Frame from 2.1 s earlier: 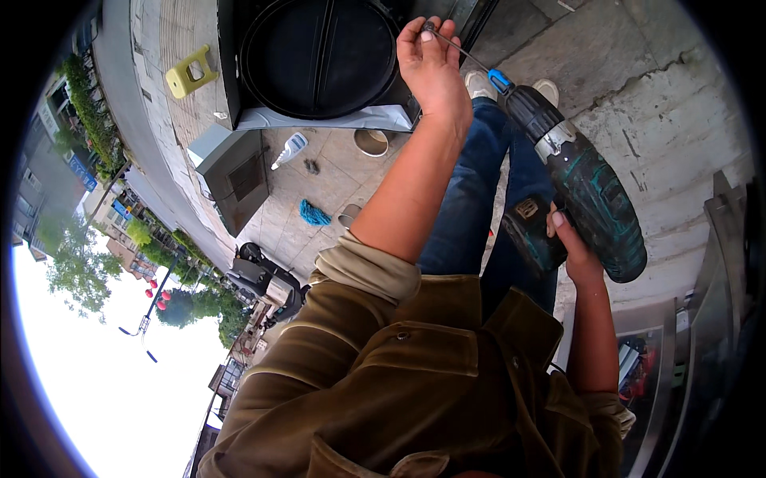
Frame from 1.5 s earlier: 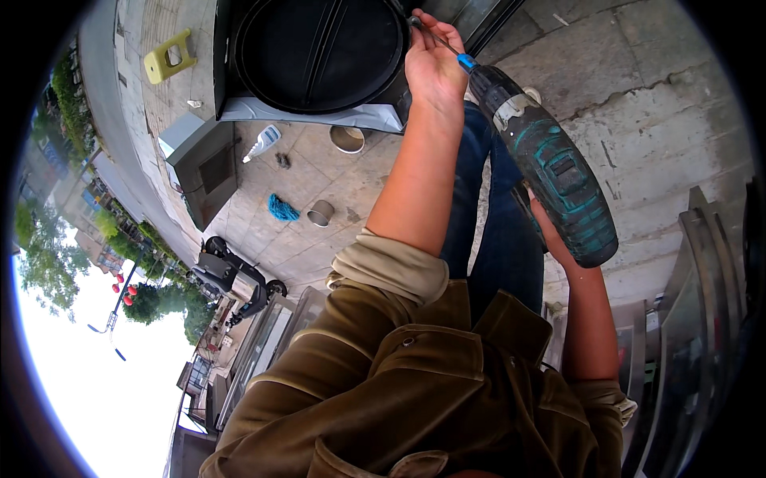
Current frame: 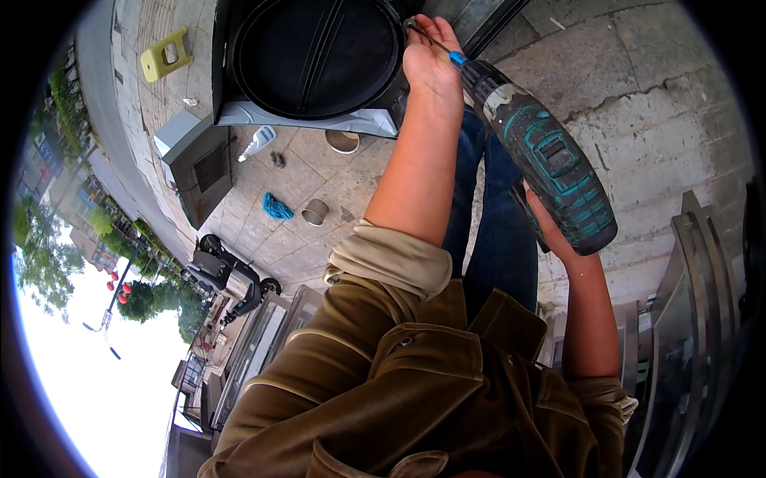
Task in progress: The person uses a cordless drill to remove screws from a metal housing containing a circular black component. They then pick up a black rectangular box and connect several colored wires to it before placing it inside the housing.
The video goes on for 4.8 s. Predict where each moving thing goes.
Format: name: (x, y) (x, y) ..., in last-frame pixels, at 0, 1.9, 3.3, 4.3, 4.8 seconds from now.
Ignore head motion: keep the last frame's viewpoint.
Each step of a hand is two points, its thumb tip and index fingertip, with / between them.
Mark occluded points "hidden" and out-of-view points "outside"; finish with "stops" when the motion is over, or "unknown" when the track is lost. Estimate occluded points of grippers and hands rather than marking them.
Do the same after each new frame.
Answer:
teal and black cordless drill: (539, 149) (513, 149) (541, 157) (728, 268) hidden
left hand: (400, 30)/(409, 22) (292, 22)/outside (236, 18)/(227, 12) (245, 28)/(236, 11) (435, 60)/(416, 23)
right hand: (525, 191)/(530, 173) (514, 177)/(522, 146) (541, 196)/(550, 172) (703, 291)/(700, 294) unknown

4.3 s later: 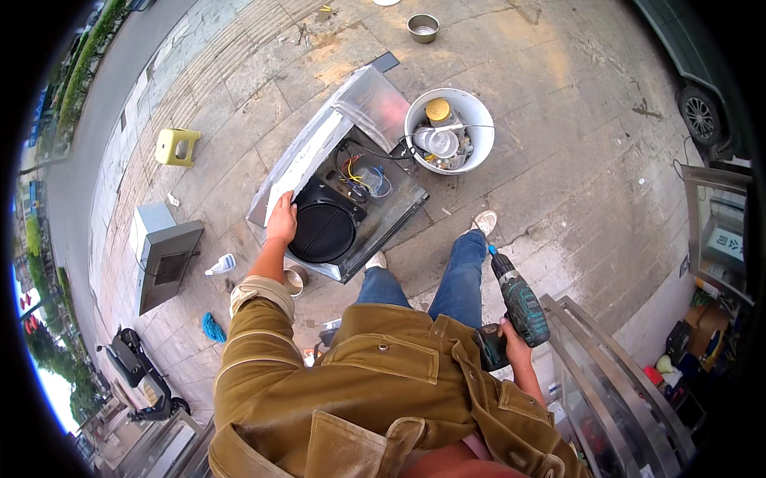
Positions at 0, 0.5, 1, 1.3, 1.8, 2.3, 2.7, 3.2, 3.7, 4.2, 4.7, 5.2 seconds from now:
teal and black cordless drill: (517, 305) (628, 210) (635, 174) (624, 95) outside outside outside outside outside stops
left hand: (293, 206)/(290, 193) (366, 250)/(363, 236) (438, 210)/(436, 208) (459, 162)/(455, 164) (498, 96)/(493, 100) (389, 36)/(390, 41) (311, 5)/(310, 7) (339, 5)/(334, 9) (341, 3)/(337, 7) (331, 13)/(328, 16) (340, 27)/(339, 28) (335, 27)/(335, 30)
right hand: (502, 321)/(503, 324) (621, 225)/(623, 235) (636, 191)/(635, 186) (642, 158)/(641, 158) (583, 2)/(586, 2) outside outside outside stops

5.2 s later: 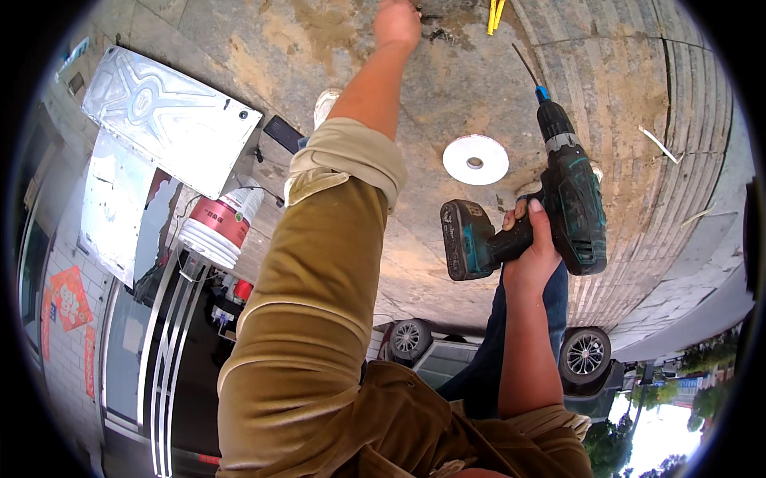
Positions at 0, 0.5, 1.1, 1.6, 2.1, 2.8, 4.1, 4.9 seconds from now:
teal and black cordless drill: (563, 203) (562, 202) (558, 199) (595, 225) outside outside (324, 463) (256, 412)
small screw with washer: hidden hidden hidden hidden (394, 456) (275, 461) (293, 418) (263, 391)
left hand: (417, 17)/(409, 15) (365, 28)/(367, 26) (399, 33)/(396, 39) (419, 216)/(418, 228) (390, 451)/(397, 455) (273, 459)/(274, 462) (293, 418)/(288, 417) (263, 392)/(258, 388)
right hand: (532, 202)/(536, 200) (530, 198)/(532, 199) (527, 198)/(530, 199) (564, 235)/(560, 225) outside outside (336, 464)/(332, 456) (265, 417)/(264, 413)

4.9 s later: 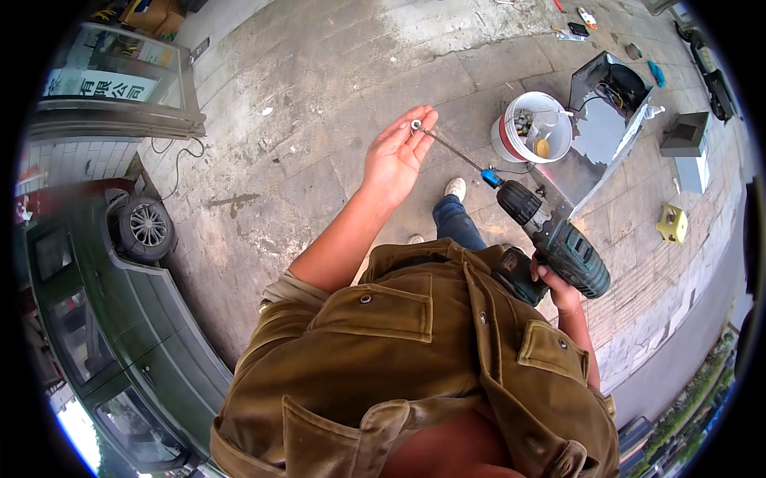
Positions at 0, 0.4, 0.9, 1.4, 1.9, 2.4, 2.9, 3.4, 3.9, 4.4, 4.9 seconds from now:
teal and black cordless drill: (557, 243) (581, 132) (541, 31) outside outside outside (660, 31) (665, 30) (639, 13) (617, 28) (620, 44)
small screw with washer: (416, 124) (434, 27) outside outside outside hidden hidden (671, 32) (679, 80) (656, 78) (649, 92)
left hand: (406, 119)/(423, 107) (425, 21)/(435, 18) outside outside outside unknown
right hand: (540, 267)/(540, 258) (567, 154)/(565, 144) (523, 34)/(524, 39) outside outside outside (645, 19)/(645, 25) (656, 17)/(656, 26) (634, 3)/(633, 13) (615, 17)/(614, 21) (620, 37)/(617, 42)

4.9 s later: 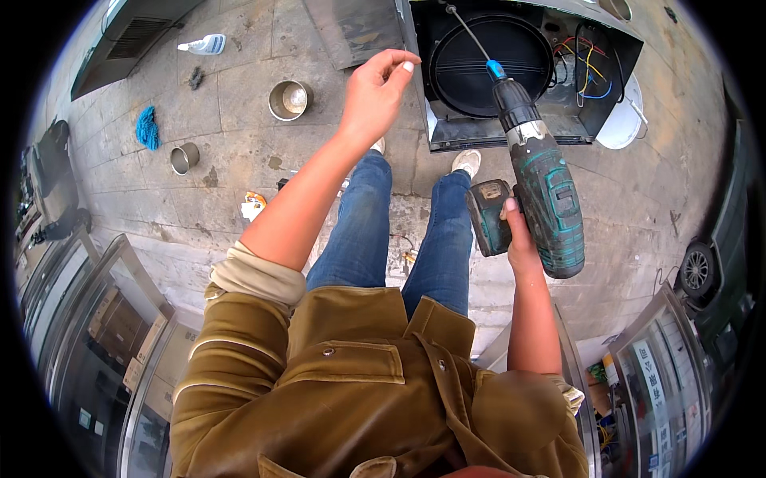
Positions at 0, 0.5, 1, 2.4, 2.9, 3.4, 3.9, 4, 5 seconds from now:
teal and black cordless drill: (539, 185) (526, 170) (537, 158) (615, 147) (617, 129) (507, 125) (586, 141) (584, 136) (586, 124)
left hand: (411, 66)/(416, 62) (367, 51)/(377, 48) (354, 11)/(361, 6) outside outside outside stops
right hand: (505, 204)/(516, 187) (486, 189)/(496, 174) (498, 176)/(509, 159) (609, 108)/(591, 100) (589, 108)/(582, 114) (484, 162)/(511, 142) (554, 165)/(557, 155) (552, 162)/(555, 152) (554, 148)/(555, 149)

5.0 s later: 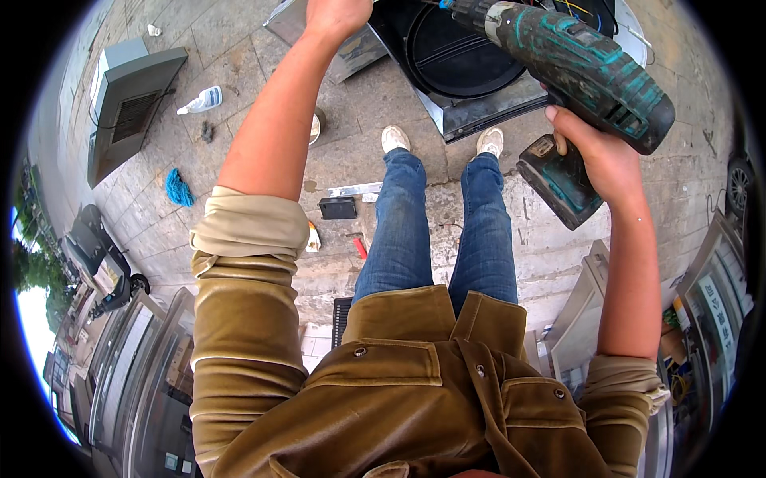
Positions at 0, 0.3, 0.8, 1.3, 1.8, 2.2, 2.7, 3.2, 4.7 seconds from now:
teal and black cordless drill: (577, 74) (580, 73) (583, 68) (588, 54) (519, 77) (505, 88) (492, 101) (569, 231) (477, 255)
small screw with washer: hidden hidden hidden hidden hidden hidden hidden (429, 64) (455, 112)
left hand: outside outside outside outside outside outside outside (322, 73)/(326, 63) (448, 110)/(460, 113)
right hand: (550, 111)/(553, 111) (554, 110)/(557, 116) (555, 99)/(560, 109) (560, 86)/(556, 77) (523, 126)/(529, 86) (511, 132)/(525, 99) (509, 143)/(518, 97) (544, 259)/(545, 258) (474, 267)/(479, 248)

